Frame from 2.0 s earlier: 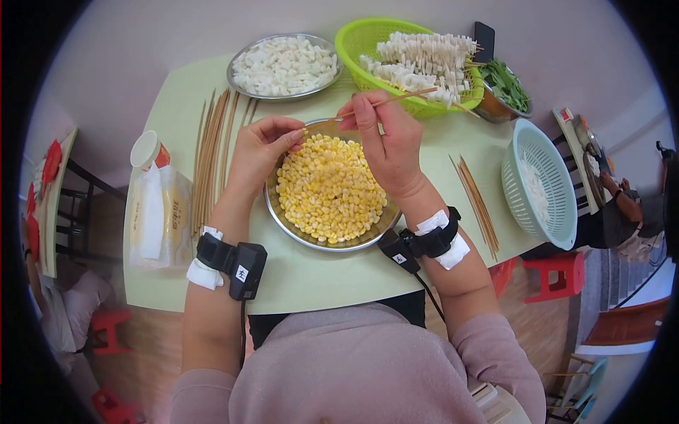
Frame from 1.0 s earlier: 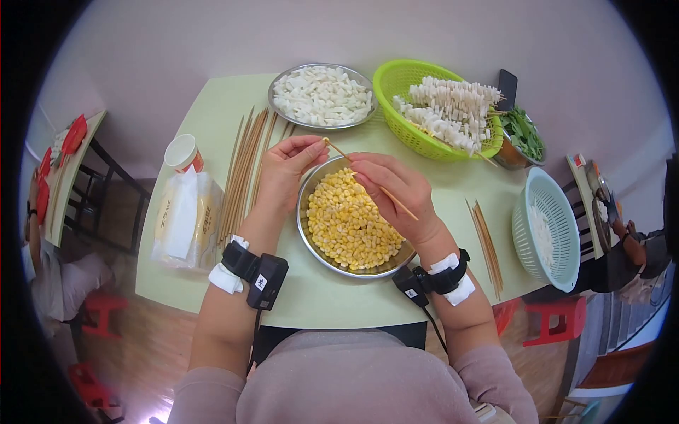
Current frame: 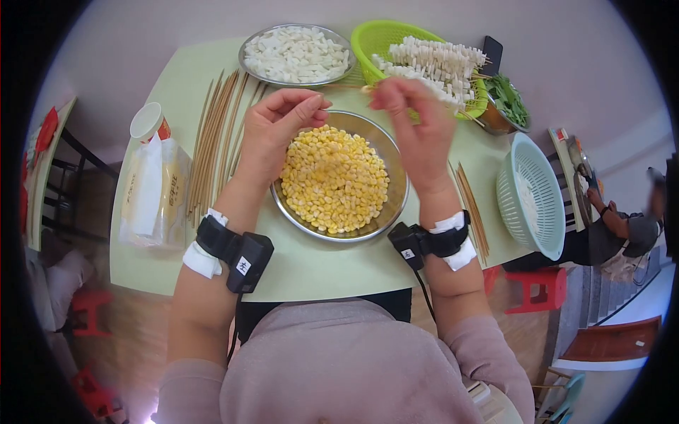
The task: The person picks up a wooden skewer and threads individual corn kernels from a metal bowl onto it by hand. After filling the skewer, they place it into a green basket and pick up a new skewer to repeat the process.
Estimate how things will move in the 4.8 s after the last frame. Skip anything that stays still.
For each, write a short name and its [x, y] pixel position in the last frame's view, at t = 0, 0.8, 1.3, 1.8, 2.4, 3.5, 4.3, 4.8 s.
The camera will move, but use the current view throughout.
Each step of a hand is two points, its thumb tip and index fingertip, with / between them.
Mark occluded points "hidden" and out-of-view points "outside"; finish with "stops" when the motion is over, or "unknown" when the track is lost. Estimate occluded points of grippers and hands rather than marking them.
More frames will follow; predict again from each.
wooden skewer: [382, 91] [386, 123] [384, 127] [384, 131] [397, 124] [418, 146] [412, 129] [464, 42]
corn kernel: [366, 90] [366, 137] [366, 140] [365, 145] [377, 139] [376, 128] [370, 92] outside
corn kernel: hidden hidden hidden hidden hidden [327, 113] [321, 68] outside
left hand: [317, 105]/[320, 96] [327, 168]/[329, 156] [327, 165]/[326, 156] [329, 168]/[327, 160] [329, 171]/[327, 161] [323, 122]/[322, 110] [320, 80]/[312, 68] outside
right hand: [384, 93]/[383, 88] [380, 120]/[377, 125] [376, 127]/[375, 127] [375, 132]/[373, 134] [392, 118]/[384, 130] [393, 135]/[392, 132] [390, 122]/[392, 101] [452, 60]/[461, 24]

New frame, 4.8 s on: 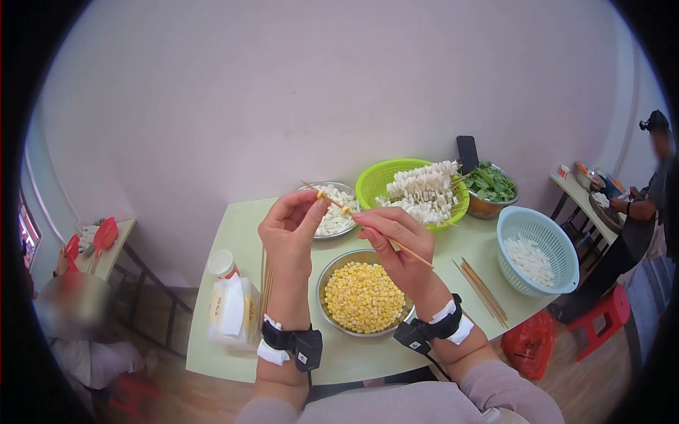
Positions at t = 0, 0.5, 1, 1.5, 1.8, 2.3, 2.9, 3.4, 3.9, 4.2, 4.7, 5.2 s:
wooden skewer: [367, 223] [365, 214] [362, 209] [370, 217] [369, 209] [371, 212] [368, 215] [363, 221] [357, 224] [353, 215] [359, 215] [365, 209]
corn kernel: [346, 211] [338, 205] [337, 197] [341, 211] [338, 209] [341, 215] [344, 220] [354, 224] [361, 224] [372, 215] [375, 214] [377, 212]
corn kernel: [321, 195] [311, 196] [330, 194] hidden hidden hidden hidden [327, 229] [326, 220] [325, 216] [324, 217] [327, 205]
left hand: [322, 202]/[314, 191] [313, 204]/[304, 195] [332, 207]/[324, 193] [338, 217]/[339, 203] [337, 217]/[337, 204] [337, 218]/[339, 209] [340, 222]/[341, 216] [351, 226]/[350, 213] [357, 225]/[354, 215] [329, 225]/[325, 208] [329, 224]/[328, 208] [325, 213]/[327, 201]
right hand: [366, 232]/[362, 217] [383, 231]/[384, 217] [383, 224]/[382, 213] [383, 224]/[382, 214] [404, 214]/[401, 207] [404, 212]/[400, 209] [399, 211]/[397, 209] [384, 218]/[382, 217] [371, 224]/[370, 223] [380, 215]/[379, 215] [385, 215]/[383, 213] [386, 216]/[388, 215]

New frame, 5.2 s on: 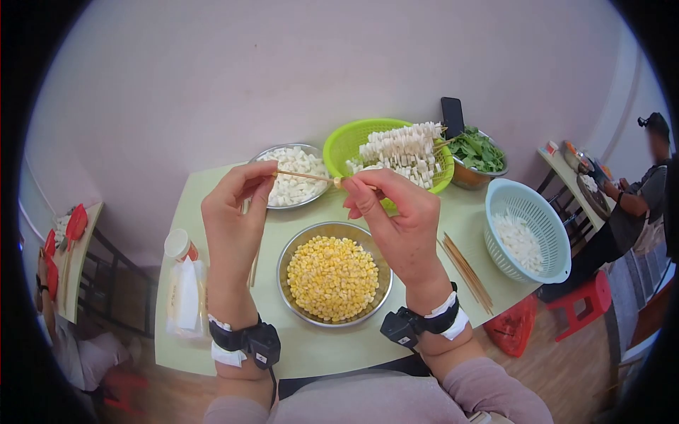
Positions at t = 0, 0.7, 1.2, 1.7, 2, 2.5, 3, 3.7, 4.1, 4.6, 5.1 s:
wooden skewer: [320, 178] [294, 177] [344, 155] [389, 193] [387, 194] [372, 200] [381, 176] [369, 179] [369, 178] [310, 186] [287, 186]
corn kernel: [337, 182] [326, 187] [396, 156] [405, 180] [398, 184] [384, 188] [402, 167] [413, 179] [412, 181] [348, 198] [322, 198]
corn kernel: [275, 173] [320, 186] [389, 155] [402, 183] [394, 187] [380, 191] [396, 170] [406, 180] [404, 181] [340, 195] [315, 195]
corn kernel: hidden hidden hidden hidden hidden hidden [321, 211] [288, 179] [289, 179] [276, 173] [309, 193]
left hand: [273, 184]/[275, 168] [311, 196]/[313, 176] [267, 181]/[264, 162] [324, 252]/[324, 243] [321, 256]/[323, 250] [330, 253]/[328, 248] [318, 218]/[315, 215] [287, 188]/[283, 184] [288, 188]/[284, 184] [275, 186]/[270, 182] [306, 211]/[299, 201]
right hand: [350, 189]/[353, 186] [334, 194]/[337, 188] [410, 156]/[407, 152] [413, 165]/[413, 168] [402, 169]/[404, 173] [388, 173]/[393, 177] [411, 156]/[412, 160] [428, 172]/[432, 175] [425, 177]/[430, 179] [358, 202]/[364, 196] [330, 204]/[335, 199]

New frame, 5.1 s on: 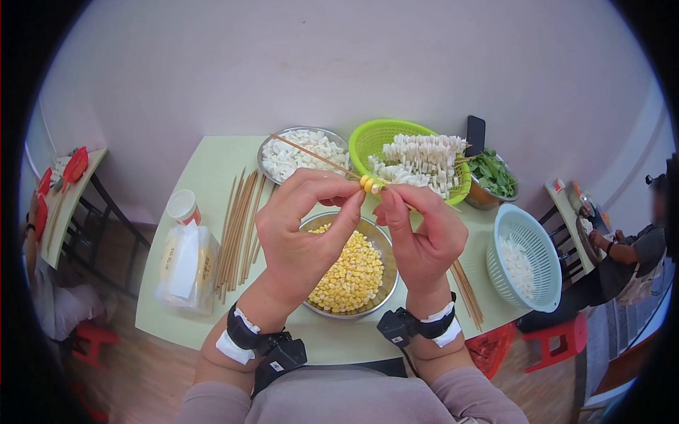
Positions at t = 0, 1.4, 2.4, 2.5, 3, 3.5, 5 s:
wooden skewer: [342, 169] [427, 186] [409, 180] [406, 184] [384, 182] [360, 177] [431, 171]
corn kernel: [376, 189] [453, 182] [438, 186] [430, 190] [397, 186] [376, 181] [455, 171]
corn kernel: [369, 184] [449, 182] [432, 185] [424, 188] [393, 185] [372, 180] [450, 171]
corn kernel: [364, 181] [444, 182] [426, 184] [418, 187] [388, 184] [367, 180] [445, 171]
corn kernel: hidden hidden [328, 167] [328, 167] [332, 159] [359, 177] [440, 171]
left hand: [356, 199]/[354, 187] [344, 212]/[342, 210] [322, 166]/[321, 162] [322, 165]/[321, 161] [330, 168]/[325, 157] [357, 189]/[351, 175] [342, 237]/[340, 233]
right hand: [382, 196]/[389, 192] [464, 171]/[460, 178] [448, 183]/[451, 185] [439, 187]/[444, 189] [406, 191]/[411, 192] [385, 186]/[392, 188] [466, 166]/[463, 168]

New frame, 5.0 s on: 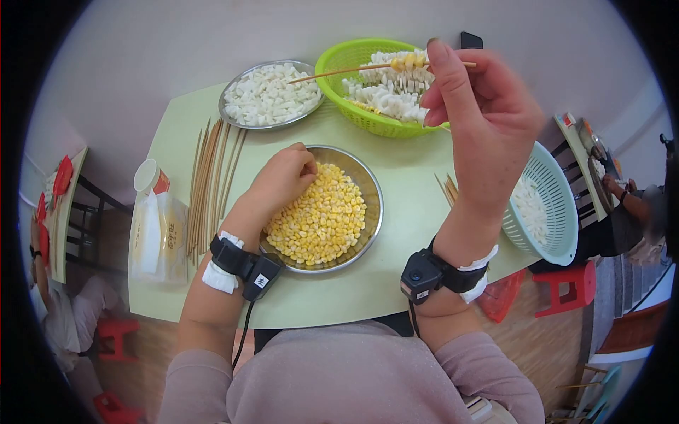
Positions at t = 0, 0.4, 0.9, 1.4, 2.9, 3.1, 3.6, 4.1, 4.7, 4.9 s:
wooden skewer: [382, 66] [368, 59] [348, 71] [347, 73] [331, 76] [330, 78] [287, 91] [327, 70] [363, 61] [366, 62]
metal bowl of corn: [318, 209] [318, 209] [318, 209] [318, 209] [318, 209] [318, 209] [318, 209] [318, 209] [341, 237] [342, 246]
corn kernel: [422, 63] [419, 59] [412, 71] [419, 75] [399, 80] [393, 82] [349, 101] [395, 75] [411, 64] [410, 64]
corn kernel: [414, 63] [409, 58] [400, 70] [405, 74] [385, 79] [379, 81] [337, 97] [381, 74] [398, 63] [396, 63]
corn kernel: [405, 64] [399, 59] [389, 71] [393, 73] [373, 79] [367, 82] [326, 97] [368, 74] [385, 64] [383, 63]
corn kernel: [397, 65] [389, 60] [377, 70] [382, 74] [362, 80] [356, 82] [315, 96] [357, 74] [374, 64] [372, 63]
corn kernel: hidden [288, 120] [272, 99] [267, 95] [269, 91] [268, 90] [296, 154] stops
left hand: [311, 175]/[309, 171] [277, 121]/[277, 119] [245, 100]/[248, 94] [241, 97]/[245, 92] [240, 93]/[242, 88] [240, 93]/[242, 88] [218, 86]/[221, 82] [250, 152]/[252, 144] [287, 187]/[287, 185] [281, 161]/[282, 153]
right hand: [437, 51]/[436, 60] [436, 50]/[433, 61] [435, 60]/[433, 74] [448, 62]/[442, 75] [413, 76]/[417, 81] [404, 80]/[412, 86] [358, 101]/[370, 111] [431, 65]/[419, 78] [447, 49]/[438, 58] [443, 55]/[439, 59]

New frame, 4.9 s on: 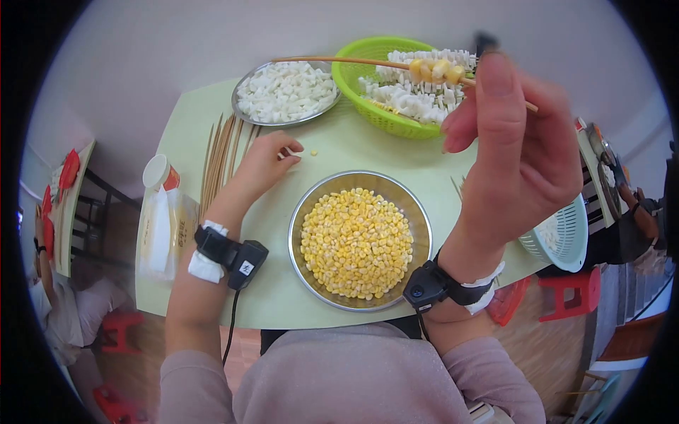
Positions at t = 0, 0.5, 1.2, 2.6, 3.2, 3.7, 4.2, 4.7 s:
wooden skewer: [410, 67] [517, 72] [496, 80] [371, 70] [375, 78] [368, 79] [322, 84] [311, 86]
corn kernel: [455, 74] hidden hidden [438, 83] [438, 89] [429, 89] [360, 93] [346, 102]
corn kernel: [441, 71] hidden hidden [426, 79] [426, 87] [417, 86] [351, 91] [337, 97]
corn kernel: [428, 70] hidden hidden [413, 78] [413, 86] [404, 85] [342, 89] [329, 94]
corn kernel: [416, 69] hidden hidden [401, 77] [401, 85] [394, 84] [333, 86] [318, 93]
corn kernel: [313, 153] hidden hidden [272, 85] [276, 80] [275, 80] [260, 74] [267, 76]
left hand: [297, 160]/[298, 152] [328, 153]/[334, 145] [337, 209]/[338, 205] [261, 87]/[268, 75] [263, 87]/[270, 74] [266, 87]/[270, 75] [251, 84]/[254, 74] [258, 85]/[258, 75]
right hand: [491, 69]/[483, 71] [522, 81]/[525, 123] [498, 84]/[516, 123] [452, 78]/[455, 88] [449, 84]/[457, 94] [446, 84]/[454, 96] [379, 94]/[397, 103] [359, 94]/[379, 113]

